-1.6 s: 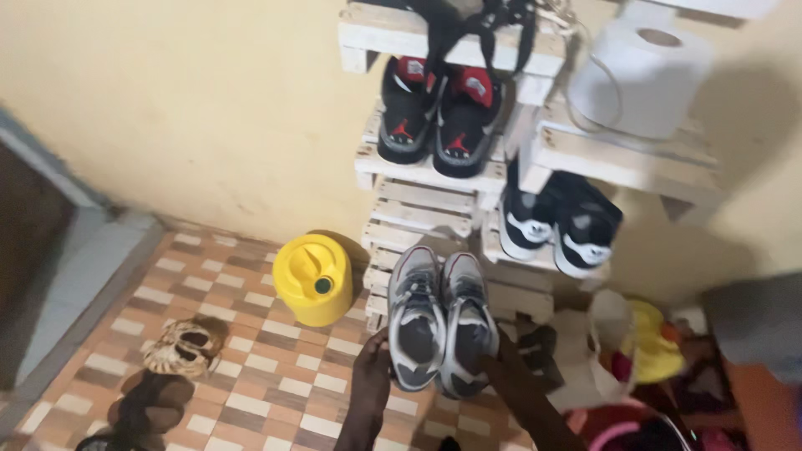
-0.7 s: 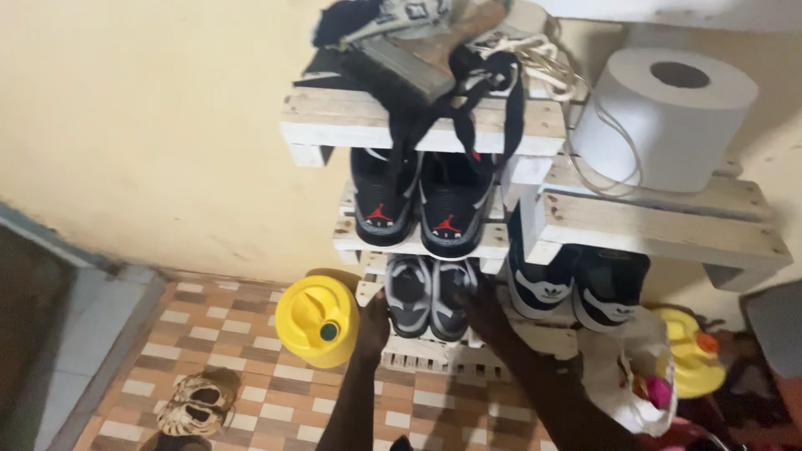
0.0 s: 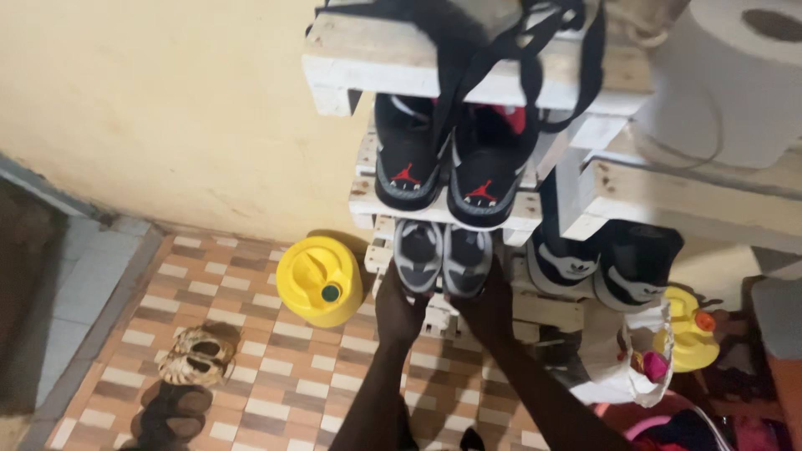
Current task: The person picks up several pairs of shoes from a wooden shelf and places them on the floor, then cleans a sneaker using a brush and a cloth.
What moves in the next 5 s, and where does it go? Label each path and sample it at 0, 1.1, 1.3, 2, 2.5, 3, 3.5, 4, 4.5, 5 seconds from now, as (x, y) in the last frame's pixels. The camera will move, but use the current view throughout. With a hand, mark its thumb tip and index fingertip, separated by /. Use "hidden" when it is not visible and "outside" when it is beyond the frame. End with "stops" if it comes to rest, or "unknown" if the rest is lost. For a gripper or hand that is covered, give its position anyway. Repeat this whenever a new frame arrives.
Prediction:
pair of grey sneakers: (442, 258) (392, 271) stops
pair of black patterned loafers: outside outside outside outside outside outside outside outside (153, 441) outside
left hand: (435, 288)/(409, 254) (425, 279)/(385, 253) (395, 314)/(361, 301) outside outside outside outside outside outside outside
right hand: (445, 294)/(480, 247) (458, 283)/(499, 237) (447, 319)/(483, 274) outside outside outside outside outside/(192, 444) (212, 450)/(205, 440) outside

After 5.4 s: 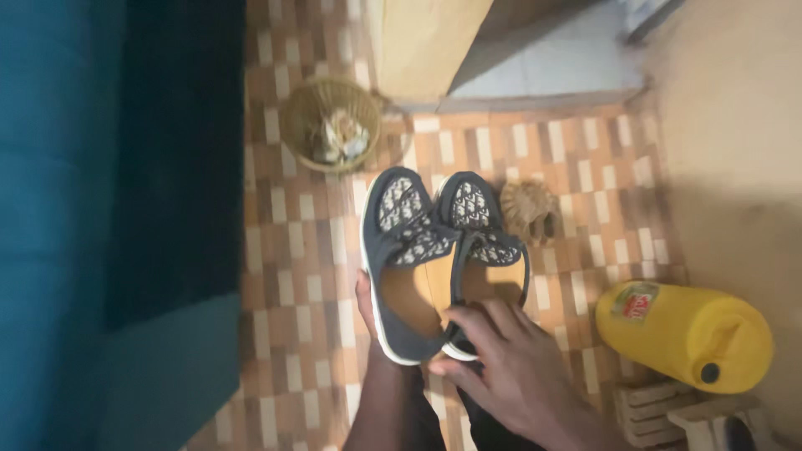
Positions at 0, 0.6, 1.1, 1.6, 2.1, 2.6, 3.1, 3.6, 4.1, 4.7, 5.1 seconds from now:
pair of black patterned loafers: (444, 261) outside hidden outside outside outside outside outside outside outside outside
left hand: (357, 264)/(399, 235) (411, 326)/(455, 303) (542, 319)/(557, 311) (606, 436)/(610, 440) outside outside outside outside outside outside outside
right hand: (445, 362)/(462, 318) outside/(628, 375) outside outside outside outside outside outside outside outside outside

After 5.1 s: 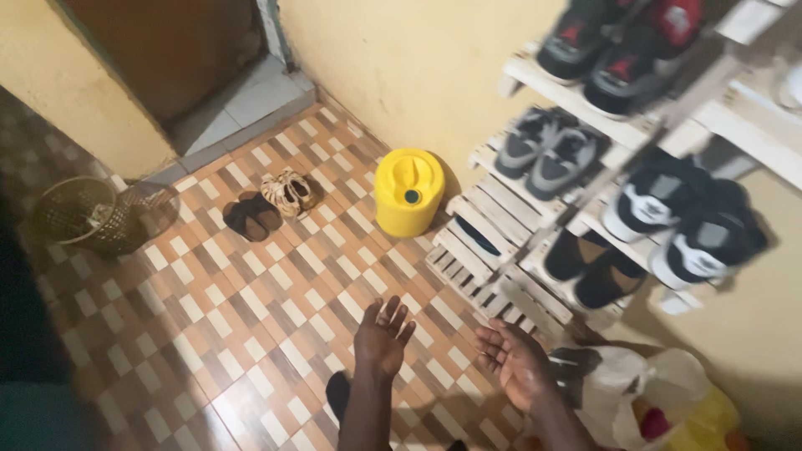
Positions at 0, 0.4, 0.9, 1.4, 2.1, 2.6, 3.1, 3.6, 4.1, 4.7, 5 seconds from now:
pair of beige shoes: (288, 192) (288, 192) (288, 192) (288, 192) (288, 192) (312, 216) (286, 208) (244, 178) (281, 158) (383, 235) (432, 270)
left hand: (374, 305)/(382, 298) (272, 263)/(283, 259) (196, 281)/(206, 276) (205, 257)/(215, 257) (247, 240)/(253, 242) (278, 253)/(285, 253) (270, 236)/(262, 238) (244, 209)/(215, 191) (271, 199)/(249, 162) (356, 262)/(361, 224) (394, 286)/(388, 264)
right hand: (504, 325)/(493, 323) (402, 269)/(403, 263) (273, 82)/outside outside (323, 238)/(329, 237) (325, 229)/(333, 226) (304, 222)/(313, 222) (275, 200)/(287, 201) (303, 178)/(316, 183) (395, 271)/(408, 280) (443, 294)/(453, 304)

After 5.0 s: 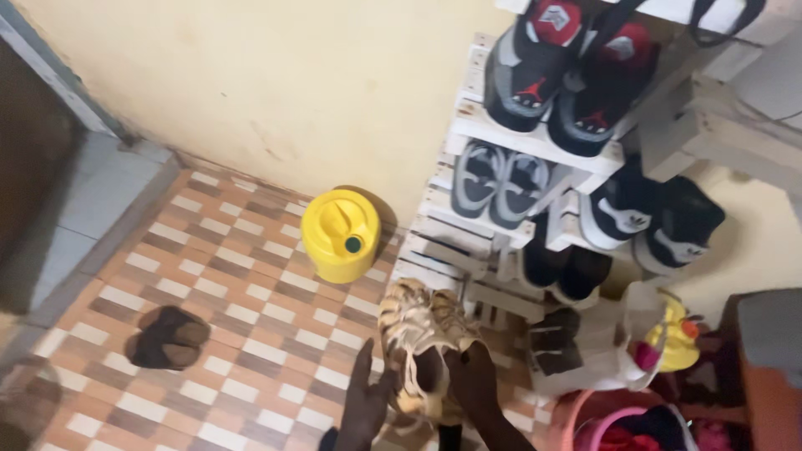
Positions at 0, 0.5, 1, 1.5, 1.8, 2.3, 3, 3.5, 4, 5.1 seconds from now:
pair of beige shoes: (426, 338) (478, 257) (465, 238) (473, 232) (476, 226) (464, 222) stops
pair of black-strap sandals: (167, 338) (167, 338) (167, 338) (167, 338) (167, 338) (167, 338) (167, 338) (167, 338) (167, 338) (182, 328)
left hand: (389, 370)/(370, 342) (459, 319)/(430, 292) (454, 267)/(440, 241) (464, 243)/(449, 221) (467, 235)/(453, 216) (412, 298)/(382, 288) (280, 447)/(280, 443) outside (153, 405)/(165, 399) (124, 385)/(114, 419)
right hand: (443, 353)/(457, 359) (483, 266)/(496, 273) (490, 233)/(498, 234) (485, 261)/(524, 231) (486, 252)/(522, 219) (474, 297)/(483, 276) (321, 400)/(325, 398) (213, 432)/(223, 432) (234, 354)/(242, 354) (206, 351)/(191, 331)

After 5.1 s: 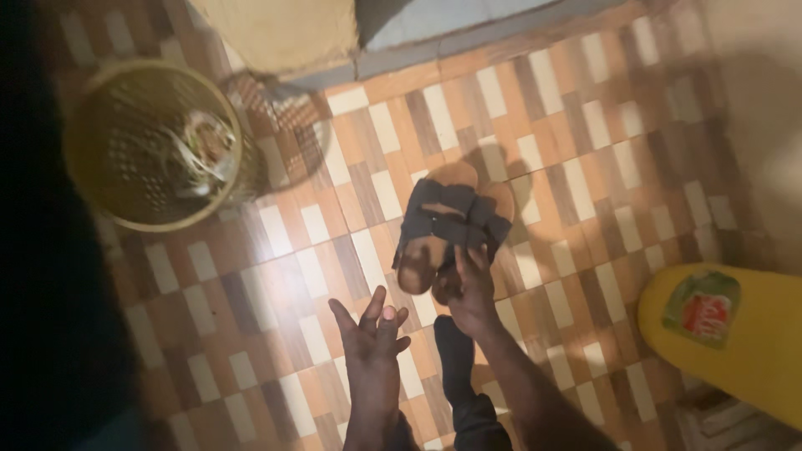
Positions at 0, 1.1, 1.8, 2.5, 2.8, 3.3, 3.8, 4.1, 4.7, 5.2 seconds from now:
pair of black-strap sandals: (454, 232) outside outside outside outside outside outside stops
left hand: (388, 308)/(329, 301) outside outside outside outside outside outside outside outside outside
right hand: (448, 278)/(455, 240) outside outside outside outside outside outside outside unknown

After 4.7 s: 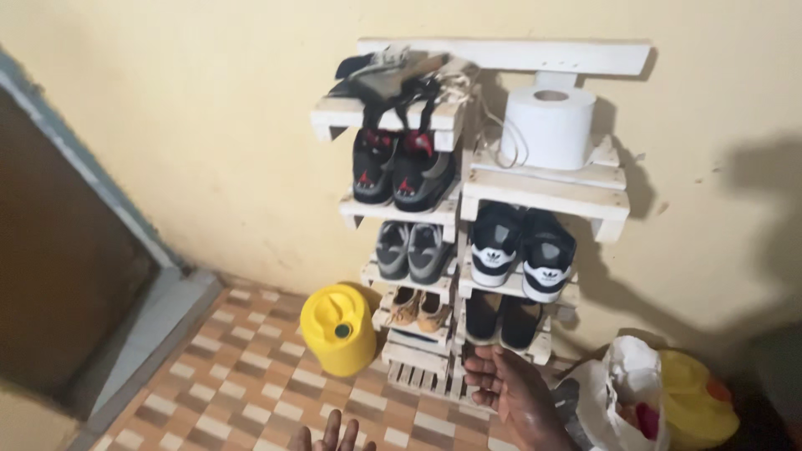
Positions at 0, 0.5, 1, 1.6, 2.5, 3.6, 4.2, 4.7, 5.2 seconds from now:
pair of grey sneakers: (411, 251) (411, 251) (411, 251) (411, 251) (424, 284) (359, 280) (349, 251) (341, 327) outside
pair of black-and-white Adidas sneakers: (521, 248) (521, 248) (521, 248) (521, 248) (540, 296) (486, 288) (451, 288) (430, 336) outside
pair of black-and-red Jordan sneakers: (402, 167) (402, 167) (402, 167) (402, 167) (402, 167) (402, 167) (393, 174) (394, 206) (266, 368)
left hand: (323, 404)/(323, 410) (336, 379)/(338, 373) (325, 362)/(332, 350) (278, 365)/(287, 354) (437, 301)/(428, 271) (384, 230)/(374, 185) (384, 206)/(379, 190) (366, 279)/(348, 267) (265, 425)/(250, 422)
right hand: (501, 353)/(478, 355) (539, 320)/(530, 321) (504, 347)/(495, 342) (423, 346)/(421, 347) (518, 320)/(543, 290) (486, 260)/(500, 267) (414, 214)/(440, 182) (389, 298)/(410, 260) (288, 426)/(310, 390)

